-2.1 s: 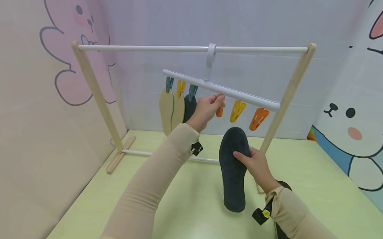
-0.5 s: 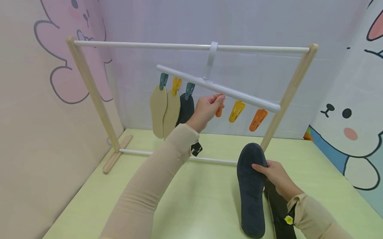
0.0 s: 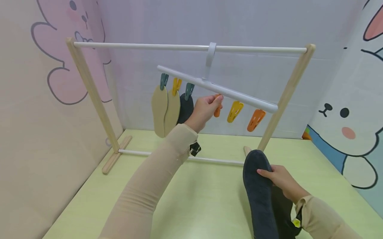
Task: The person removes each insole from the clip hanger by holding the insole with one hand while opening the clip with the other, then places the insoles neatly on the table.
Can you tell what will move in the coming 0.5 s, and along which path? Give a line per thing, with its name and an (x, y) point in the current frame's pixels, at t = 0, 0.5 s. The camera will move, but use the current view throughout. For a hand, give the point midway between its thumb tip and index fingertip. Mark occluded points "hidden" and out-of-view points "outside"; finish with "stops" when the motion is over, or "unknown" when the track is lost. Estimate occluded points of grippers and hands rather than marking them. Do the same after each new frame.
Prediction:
dark blue insole: (260, 197) (273, 201)
right hand: (257, 171) (268, 176)

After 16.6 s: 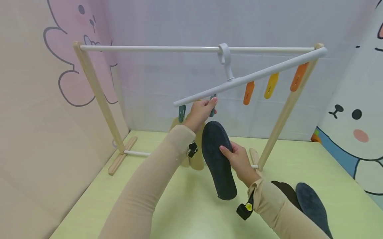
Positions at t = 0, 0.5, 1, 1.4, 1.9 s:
dark blue insole: (218, 160) (221, 161) (239, 164) (250, 170) (264, 182)
right hand: (219, 147) (222, 148) (240, 150) (251, 156) (264, 162)

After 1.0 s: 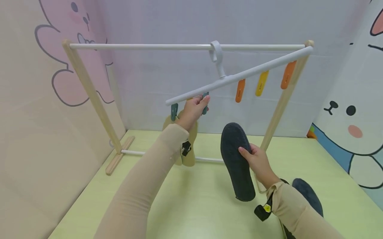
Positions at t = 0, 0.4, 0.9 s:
dark blue insole: (237, 162) (249, 168) (262, 179)
right hand: (238, 148) (249, 153) (262, 159)

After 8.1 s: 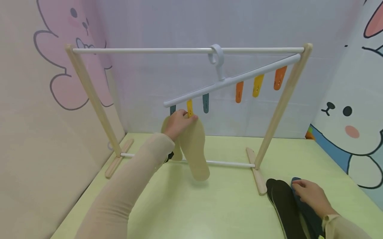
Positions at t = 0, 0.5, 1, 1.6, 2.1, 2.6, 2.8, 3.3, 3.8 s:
beige insole: hidden (198, 148) (200, 149) (201, 154) (204, 157) (206, 161) stops
white clip hanger with colored clips: hidden (226, 81) (227, 81) (230, 81) (232, 80) (232, 80) (234, 80) stops

